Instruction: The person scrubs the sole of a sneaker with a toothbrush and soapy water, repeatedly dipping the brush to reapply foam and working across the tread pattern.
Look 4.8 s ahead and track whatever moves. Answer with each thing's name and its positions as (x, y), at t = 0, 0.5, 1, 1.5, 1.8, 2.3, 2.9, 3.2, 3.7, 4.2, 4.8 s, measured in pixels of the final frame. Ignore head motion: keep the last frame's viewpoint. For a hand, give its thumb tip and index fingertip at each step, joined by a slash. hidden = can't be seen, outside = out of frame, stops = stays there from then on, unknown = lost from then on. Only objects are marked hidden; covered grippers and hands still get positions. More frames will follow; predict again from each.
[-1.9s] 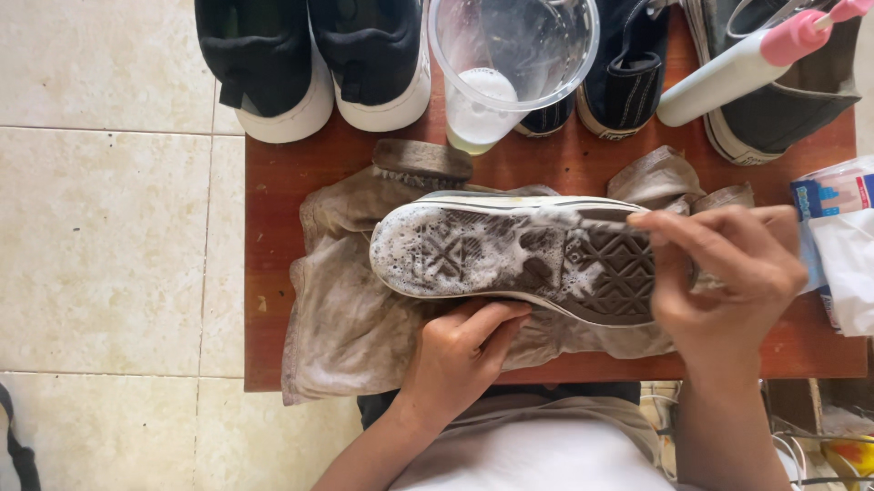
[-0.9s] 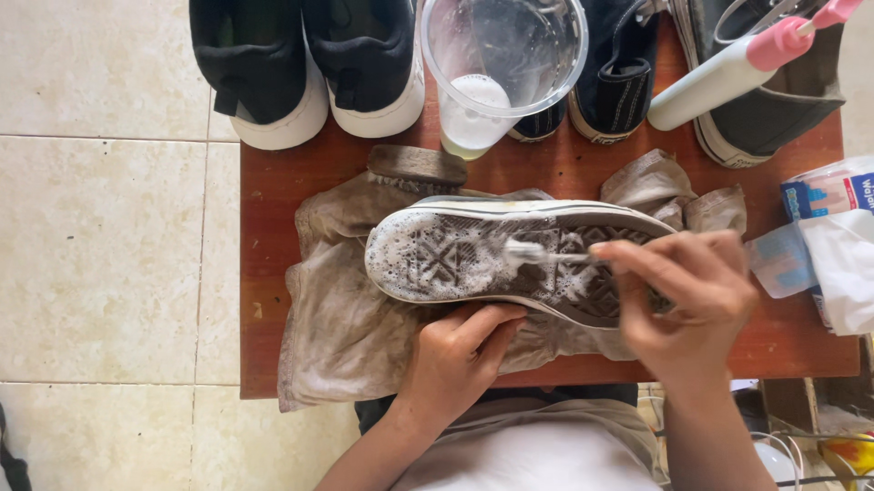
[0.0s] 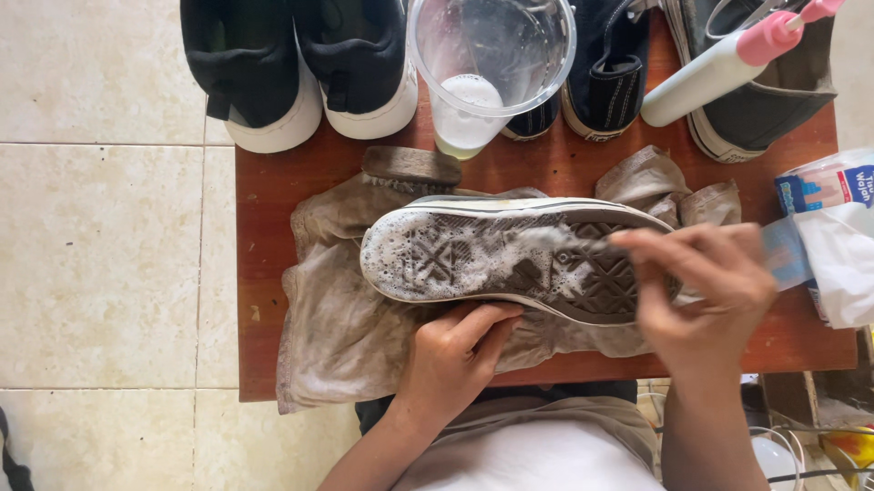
toothbrush: (604, 244) (582, 257) (605, 242) (630, 236) (626, 234) (583, 255) (611, 242) (608, 246) (591, 254) (610, 243) (609, 242)
right hand: (639, 245)/(622, 227) (625, 253)/(598, 241) (639, 249)/(621, 228) (671, 234)/(649, 221) (664, 233)/(643, 217) (621, 250)/(596, 240) (646, 248)/(634, 231) (642, 251)/(631, 231) (628, 247)/(605, 237) (643, 248)/(626, 229) (641, 249)/(623, 228)

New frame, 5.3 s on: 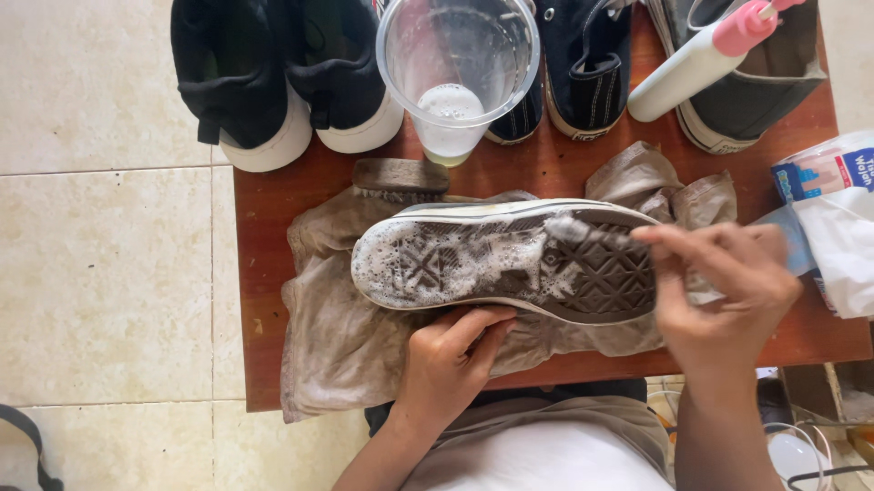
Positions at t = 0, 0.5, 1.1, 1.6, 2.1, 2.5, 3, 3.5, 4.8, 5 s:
toothbrush: (628, 239) (627, 266) (623, 275) (612, 284) (594, 293) (620, 254) (607, 266) (605, 243) (582, 258) (612, 235)
right hand: (660, 242)/(643, 224) (671, 249)/(644, 248) (677, 259)/(642, 255) (653, 269)/(631, 269) (630, 271)/(604, 278) (675, 231)/(639, 234) (656, 243)/(620, 248) (652, 222)/(616, 224) (620, 234)/(588, 244) (650, 221)/(628, 215)

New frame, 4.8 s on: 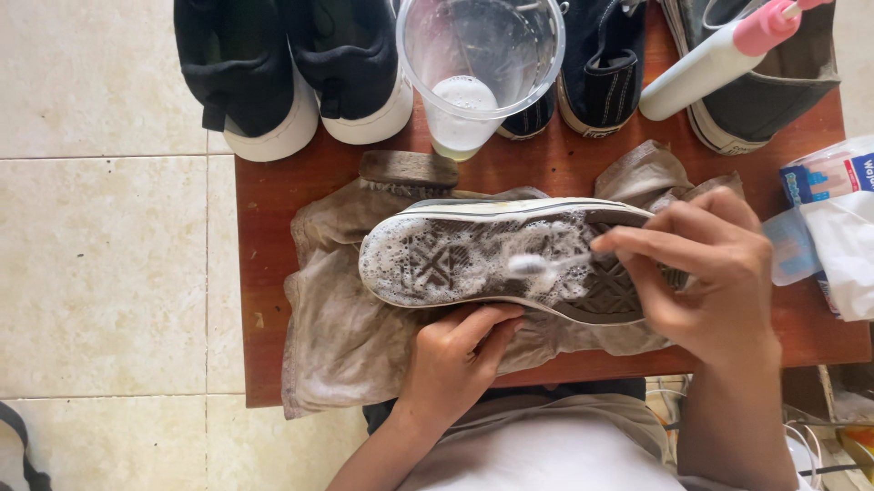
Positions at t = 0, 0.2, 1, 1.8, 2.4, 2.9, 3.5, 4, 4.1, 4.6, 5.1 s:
toothbrush: (591, 256) (623, 234) (622, 245) (600, 245) (647, 234) (650, 225) (629, 220) (660, 232) (655, 231) (611, 240) (624, 248)
left hand: (511, 322)/(515, 313) (513, 322)/(517, 313) (511, 322)/(515, 315) (512, 322)/(516, 315) (512, 325)/(516, 316) (504, 341)/(496, 338) (504, 381)/(489, 319) (527, 360)/(526, 329) (538, 349)/(538, 322) (538, 342)/(542, 320) (535, 341)/(542, 324)
right hand: (630, 233)/(599, 241) (661, 220)/(640, 214) (658, 237)/(638, 224) (639, 237)/(615, 230) (673, 233)/(665, 221) (666, 219)/(659, 209) (644, 209)/(648, 211) (680, 220)/(681, 215) (672, 220)/(672, 217) (643, 228)/(630, 232) (642, 237)/(643, 240)

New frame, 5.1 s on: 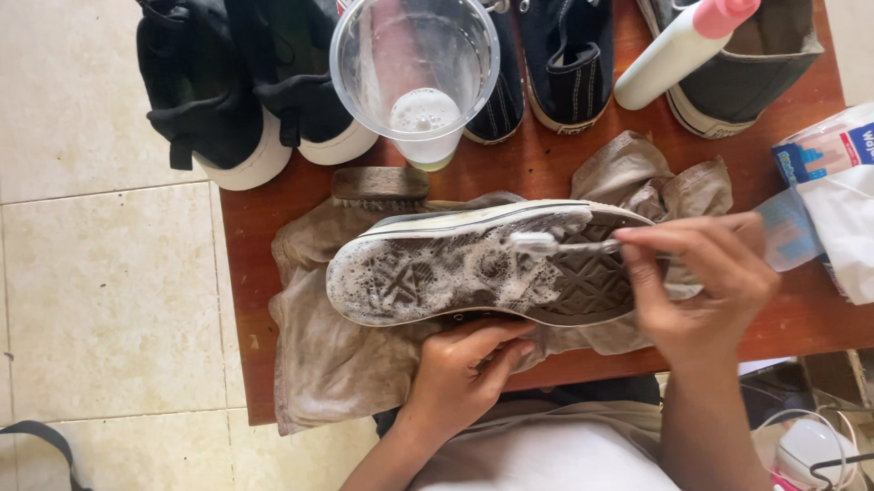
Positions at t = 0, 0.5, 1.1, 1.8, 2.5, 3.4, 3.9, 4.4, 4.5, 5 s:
toothbrush: (606, 245) (642, 224) (602, 258) (635, 241) (619, 284) (620, 288) (608, 281) (593, 285) (607, 291) (611, 290)
right hand: (625, 233)/(624, 237) (661, 203)/(658, 214) (603, 237)/(626, 246) (636, 217)/(666, 233) (607, 271)/(638, 274) (607, 273)/(642, 274) (592, 266)/(626, 267) (576, 276)/(615, 280) (591, 283)/(628, 285) (596, 286)/(632, 285)

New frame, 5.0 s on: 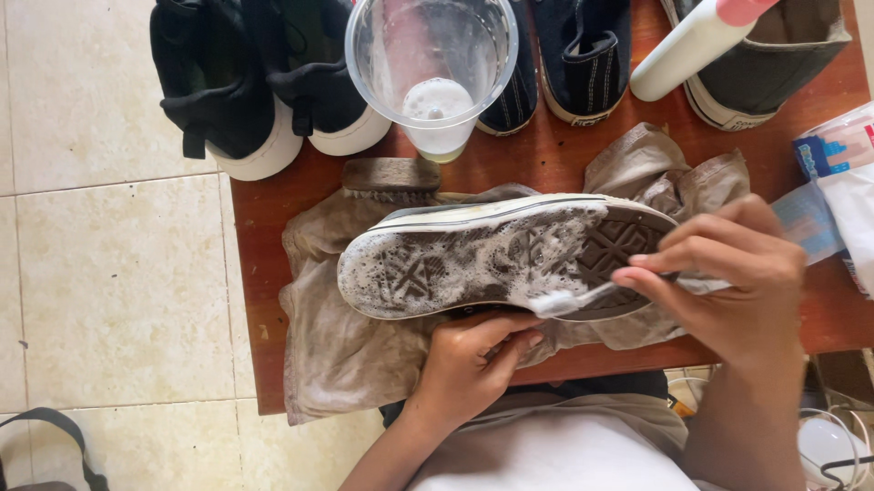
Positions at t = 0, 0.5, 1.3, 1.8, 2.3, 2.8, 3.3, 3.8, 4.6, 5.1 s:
toothbrush: (620, 282) (640, 280) (660, 259) (622, 279) (659, 246) (629, 291) (638, 286) (664, 248) (640, 254) (627, 254)
right hand: (605, 279)/(641, 278) (625, 278)/(661, 275) (649, 243)/(683, 246) (613, 269)/(643, 277) (655, 225)/(686, 234) (619, 279)/(651, 286) (628, 276)/(660, 285) (657, 227)/(691, 236) (649, 231)/(654, 248) (619, 235)/(647, 251)

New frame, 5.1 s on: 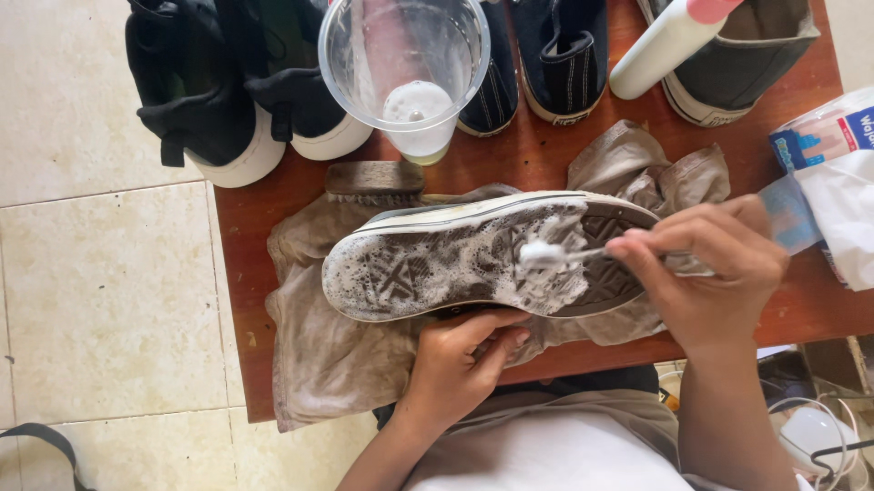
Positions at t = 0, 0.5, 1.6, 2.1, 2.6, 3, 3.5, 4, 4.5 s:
toothbrush: (612, 251) (642, 224) (593, 268) (647, 224) (616, 258) (635, 245) (609, 255) (626, 222) (559, 247)
right hand: (603, 231)/(631, 247) (646, 201)/(672, 218) (585, 252)/(617, 261) (653, 212)/(681, 229) (617, 237)/(633, 250) (627, 231)/(657, 246) (609, 244)/(631, 248) (630, 207)/(653, 225) (557, 233)/(586, 250)

